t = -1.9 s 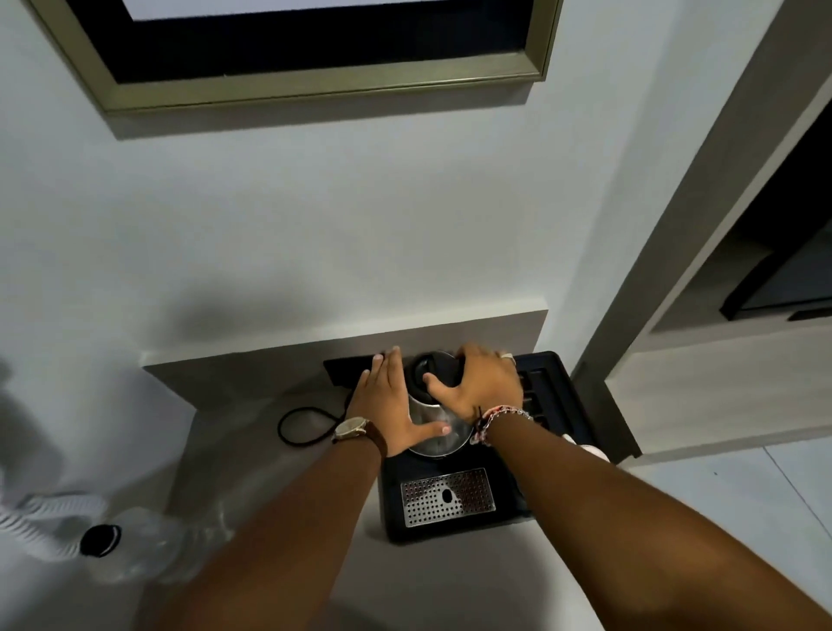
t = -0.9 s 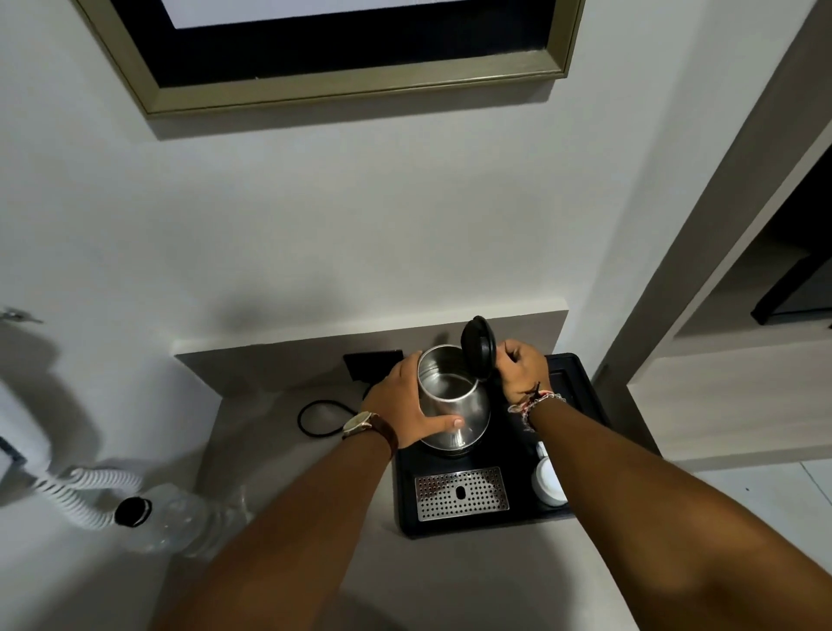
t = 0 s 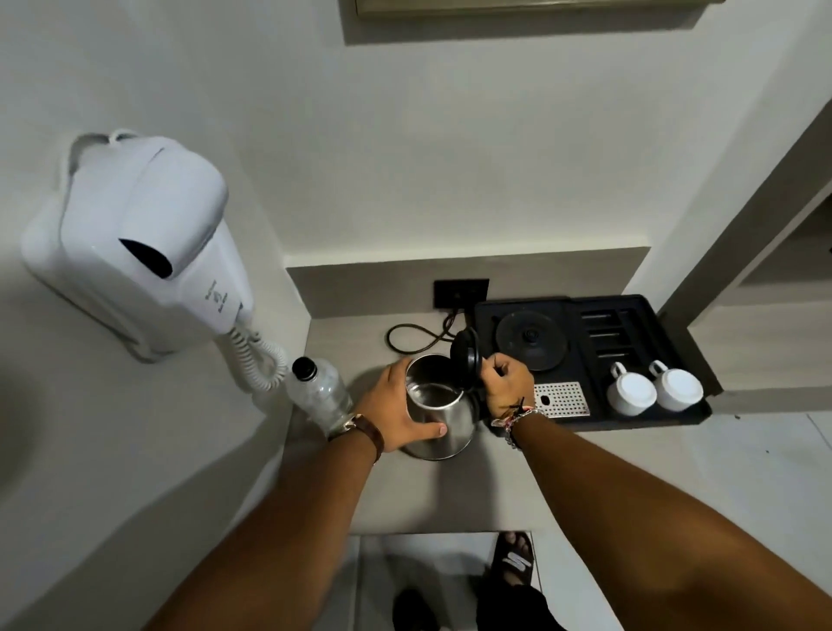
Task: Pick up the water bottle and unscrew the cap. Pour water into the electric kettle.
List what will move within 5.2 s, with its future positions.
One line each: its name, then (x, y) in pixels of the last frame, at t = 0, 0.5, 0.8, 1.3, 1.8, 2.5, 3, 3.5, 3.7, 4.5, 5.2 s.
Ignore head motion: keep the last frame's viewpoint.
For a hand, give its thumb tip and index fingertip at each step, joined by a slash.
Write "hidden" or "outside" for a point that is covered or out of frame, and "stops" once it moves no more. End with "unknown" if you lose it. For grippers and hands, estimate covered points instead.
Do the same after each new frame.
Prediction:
steel electric kettle with black lid: (439, 405) (435, 419) (433, 425) (419, 421) stops
clear plastic water bottle: (322, 397) (322, 397) (322, 397) (322, 397) (322, 397) (322, 397) (322, 397) (336, 396) (338, 454) (336, 490) (335, 486)
black bottle cap: (304, 368) (304, 368) (304, 368) (304, 368) (307, 364) (366, 479) stops
left hand: (446, 430)/(414, 358) (437, 448)/(408, 374) (433, 446)/(400, 370) (399, 476)/(372, 397) (306, 373)/(300, 350) (365, 485)/(367, 459) (372, 446)/(292, 414) (358, 422)/(316, 382) (362, 470)/(333, 403) (362, 499)/(338, 441) (362, 498)/(336, 440)
right hand: (479, 357)/(486, 383) (467, 381)/(472, 394) (437, 414)/(473, 376) (417, 403)/(464, 362) (419, 405)/(465, 368) stops

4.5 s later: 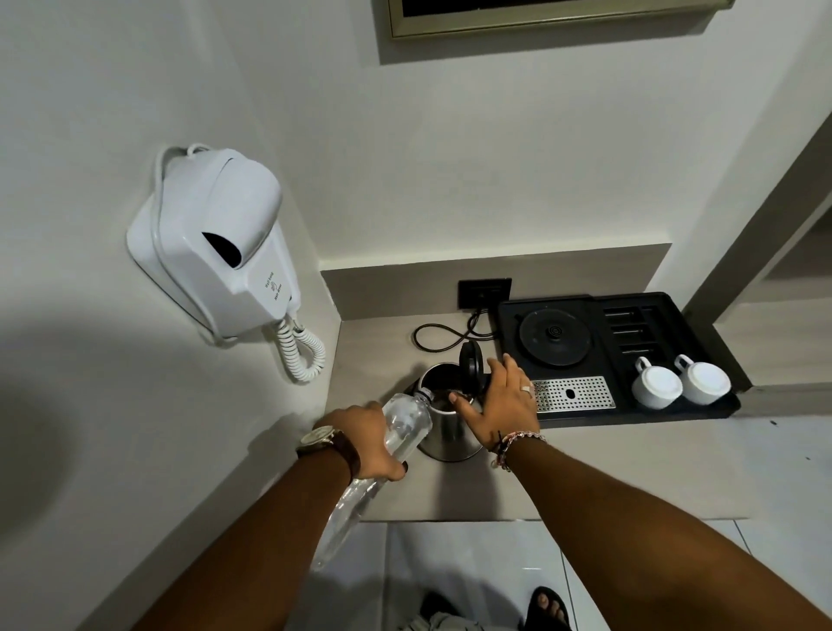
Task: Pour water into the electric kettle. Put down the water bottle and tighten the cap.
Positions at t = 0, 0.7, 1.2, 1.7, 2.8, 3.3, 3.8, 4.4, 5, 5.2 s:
clear plastic water bottle: (374, 468) (374, 463) (381, 455) (364, 399) (362, 390) stops
black bottle cap: (403, 467) (403, 467) (403, 467) (403, 467) (405, 465) (343, 337) (347, 353) stops
left hand: (399, 477)/(374, 426) (399, 474)/(372, 424) (400, 471)/(376, 412) (387, 416)/(355, 380) (407, 465)/(393, 454) (342, 337)/(337, 331) (340, 358)/(350, 346) (351, 348)/(337, 346) (421, 346)/(424, 316) (445, 415)/(434, 349)
right hand: (452, 394)/(491, 362) (453, 394)/(491, 360) (454, 393)/(492, 360) (453, 394)/(490, 362) (457, 394)/(493, 363) (454, 396)/(490, 364) (453, 395)/(491, 363) (453, 395)/(489, 362) (445, 360)/(476, 350) (439, 385)/(475, 356)

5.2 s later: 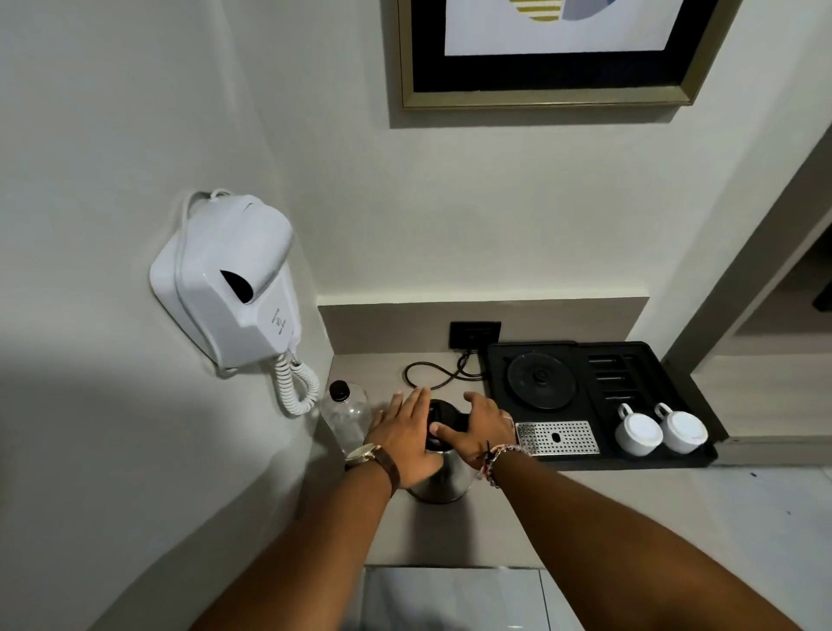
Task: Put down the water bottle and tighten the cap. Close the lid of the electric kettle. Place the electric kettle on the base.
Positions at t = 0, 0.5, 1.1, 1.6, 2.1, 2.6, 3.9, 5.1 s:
steel electric kettle with black lid: (442, 454) (447, 453) (439, 443) (483, 385) (556, 336) (552, 344) (565, 351) (562, 357)
left hand: (435, 454)/(426, 388) (440, 480)/(414, 399) (465, 476)/(406, 424) (513, 414)/(446, 357) (593, 349)/(526, 310) (587, 356)/(521, 321) (595, 351)/(566, 295) (587, 363)/(559, 298)
right hand: (430, 423)/(464, 396) (457, 456)/(481, 402) (445, 413)/(474, 424) (495, 348)/(525, 367) (576, 292)/(598, 313) (569, 302)/(587, 317) (602, 308)/(604, 324) (616, 331)/(605, 334)

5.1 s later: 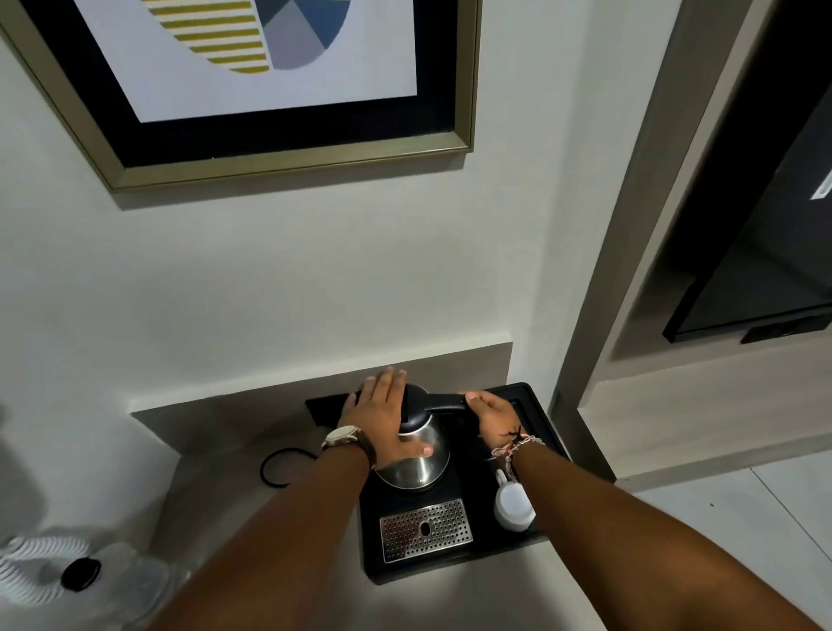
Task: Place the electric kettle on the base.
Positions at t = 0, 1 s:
left hand: (431, 448)/(401, 369) (428, 466)/(425, 389)
right hand: (468, 397)/(457, 402) (451, 394)/(457, 403)

